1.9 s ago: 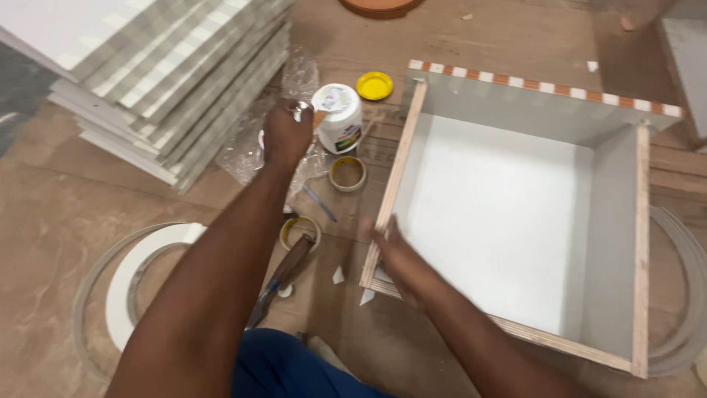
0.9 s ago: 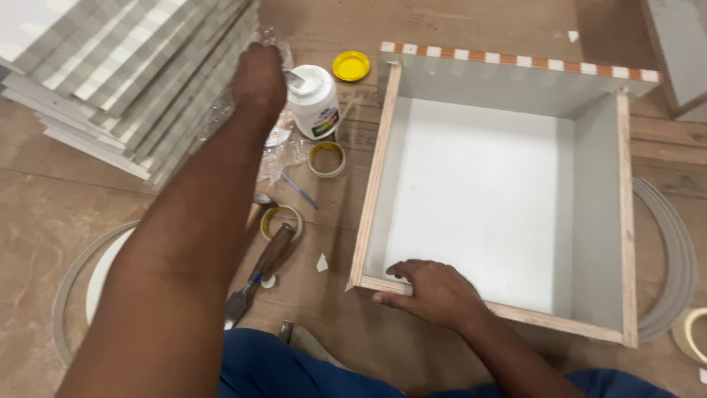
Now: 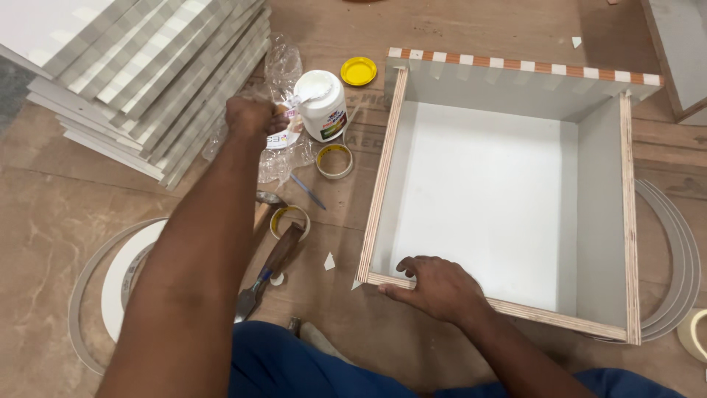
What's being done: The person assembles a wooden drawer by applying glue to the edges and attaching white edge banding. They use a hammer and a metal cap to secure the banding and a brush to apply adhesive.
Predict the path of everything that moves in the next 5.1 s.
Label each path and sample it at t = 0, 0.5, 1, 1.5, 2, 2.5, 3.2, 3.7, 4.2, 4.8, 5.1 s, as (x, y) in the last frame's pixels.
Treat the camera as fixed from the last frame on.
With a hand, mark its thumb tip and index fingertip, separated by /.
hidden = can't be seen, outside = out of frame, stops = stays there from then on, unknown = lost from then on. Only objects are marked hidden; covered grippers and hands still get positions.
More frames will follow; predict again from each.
flat glue spreader strip: (293, 104) (284, 103) (366, 86) (389, 81) (394, 85) (382, 108) (387, 89) (387, 82) (383, 77) (400, 82) (380, 110)
left hand: (270, 104)/(272, 105) (266, 111)/(266, 110) (351, 104)/(347, 102) (376, 92)/(379, 89) (380, 98)/(383, 90) (367, 119)/(370, 108) (368, 92)/(371, 88) (371, 85)/(373, 78) (368, 82)/(372, 73) (380, 92)/(384, 83) (367, 121)/(371, 109)
right hand: (382, 291)/(405, 272) (383, 290)/(407, 273) (382, 288)/(407, 271) (402, 298)/(401, 278) (412, 301)/(420, 284) (412, 299)/(419, 281) (409, 301)/(418, 287) (409, 302)/(418, 287) (412, 303)/(421, 291) (411, 302)/(419, 285) (411, 303)/(417, 285)

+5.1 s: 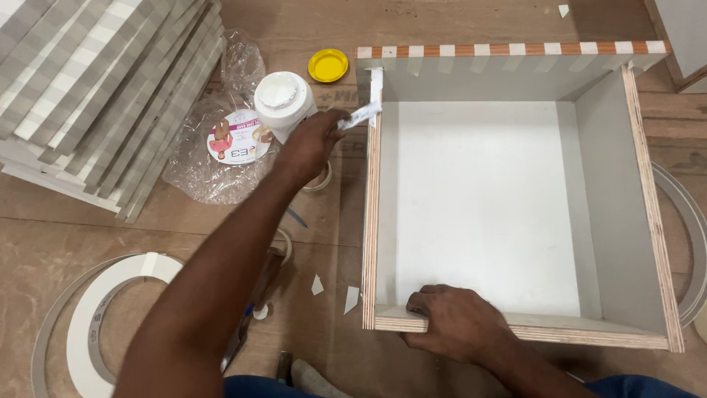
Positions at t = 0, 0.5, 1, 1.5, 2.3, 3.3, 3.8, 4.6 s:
flat glue spreader strip: (359, 116) (370, 86) (359, 131) (368, 84) (366, 122) (353, 136) (378, 159) (359, 180)
left hand: (345, 130)/(348, 115) (351, 95)/(354, 87) (341, 142)/(344, 128) (347, 95)/(351, 86) (337, 138)/(343, 126) (333, 152)/(337, 143) (358, 173)/(361, 162) (337, 185)/(344, 176)
right hand: (414, 339)/(417, 312) (408, 337)/(404, 309) (409, 338)/(405, 307) (412, 338)/(409, 307) (412, 336)/(408, 305) (423, 228)/(393, 240) (440, 188)/(393, 196) (452, 190)/(400, 194)

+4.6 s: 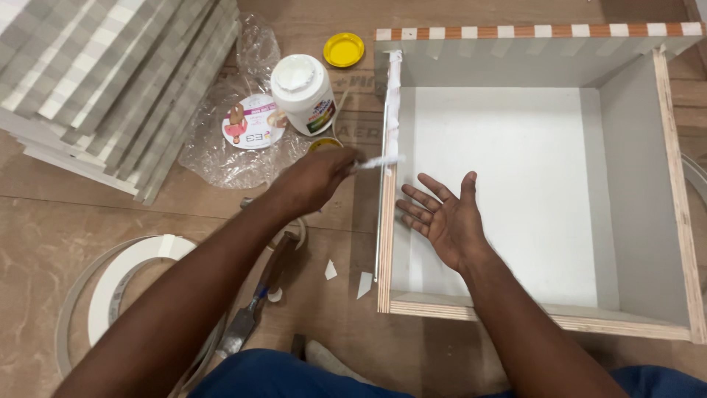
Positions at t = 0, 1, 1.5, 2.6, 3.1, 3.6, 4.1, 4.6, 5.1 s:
flat glue spreader strip: (378, 163) (383, 207) (363, 243) (376, 227) (383, 260) (376, 228) (376, 297) (371, 271) (373, 305)
left hand: (356, 166)/(363, 157) (356, 210)/(364, 199) (339, 246)/(349, 230) (342, 246)/(353, 232) (351, 276)/(359, 261) (344, 248)/(354, 234) (340, 311)/(350, 296) (337, 289)/(346, 272) (341, 315)/(351, 300)
right hand: (475, 175)/(419, 179) (475, 175)/(418, 183) (473, 177)/(418, 187) (468, 178)/(415, 192) (468, 181)/(415, 195) stops

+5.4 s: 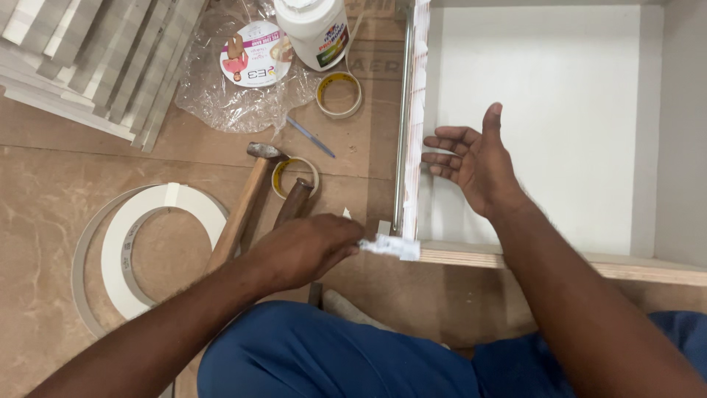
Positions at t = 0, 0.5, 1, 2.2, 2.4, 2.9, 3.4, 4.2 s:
flat glue spreader strip: (389, 247) (407, 2) (390, 7) outside outside outside outside outside
left hand: (354, 261)/(370, 245) (381, 34)/(384, 15) (366, 33)/(372, 12) outside outside outside outside outside
right hand: (501, 109)/(436, 136) (491, 99)/(435, 133) (481, 97)/(433, 134) (472, 101)/(431, 136) (469, 104)/(429, 139) stops

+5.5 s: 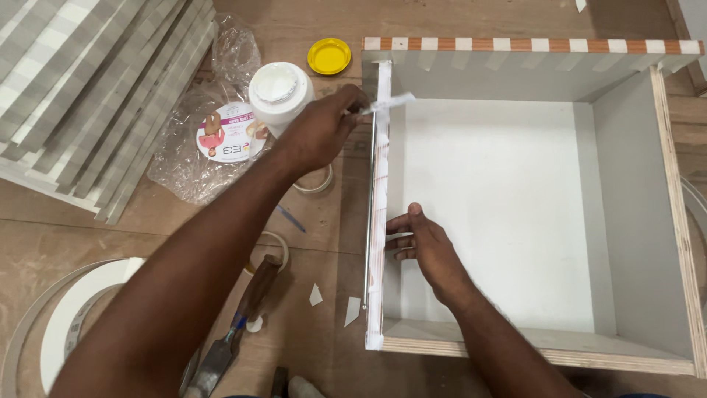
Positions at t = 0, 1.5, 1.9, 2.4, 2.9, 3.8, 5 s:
flat glue spreader strip: (388, 104) (357, 164) (356, 199) (357, 213) (373, 186) (340, 284) (361, 334)
left hand: (358, 121)/(363, 113) (330, 178)/(336, 163) (330, 208)/(339, 193) (333, 226)/(341, 208) (339, 197)/(355, 184) (303, 300)/(318, 283) (313, 334)/(339, 323)
right hand: (416, 205)/(387, 230) (431, 201)/(405, 230) (429, 201)/(404, 231) (432, 201)/(404, 231) stops

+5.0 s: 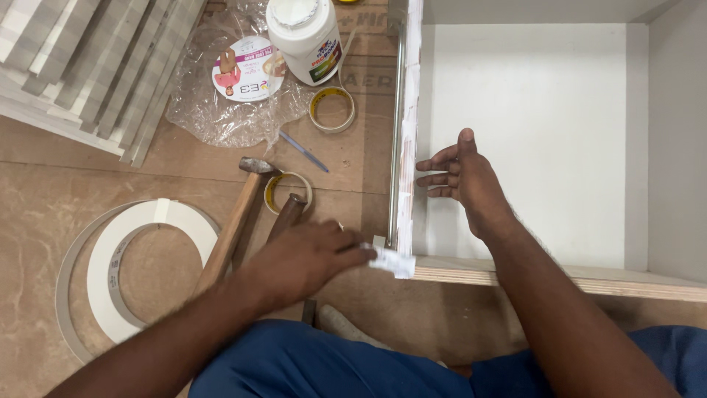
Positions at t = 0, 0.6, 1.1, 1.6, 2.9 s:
flat glue spreader strip: (389, 261) (383, 251) (378, 191) (381, 169) (292, 0)
left hand: (342, 260)/(367, 251) (324, 259)/(358, 247) (334, 212)/(358, 193) (333, 187)/(361, 168) (288, 29)/outside

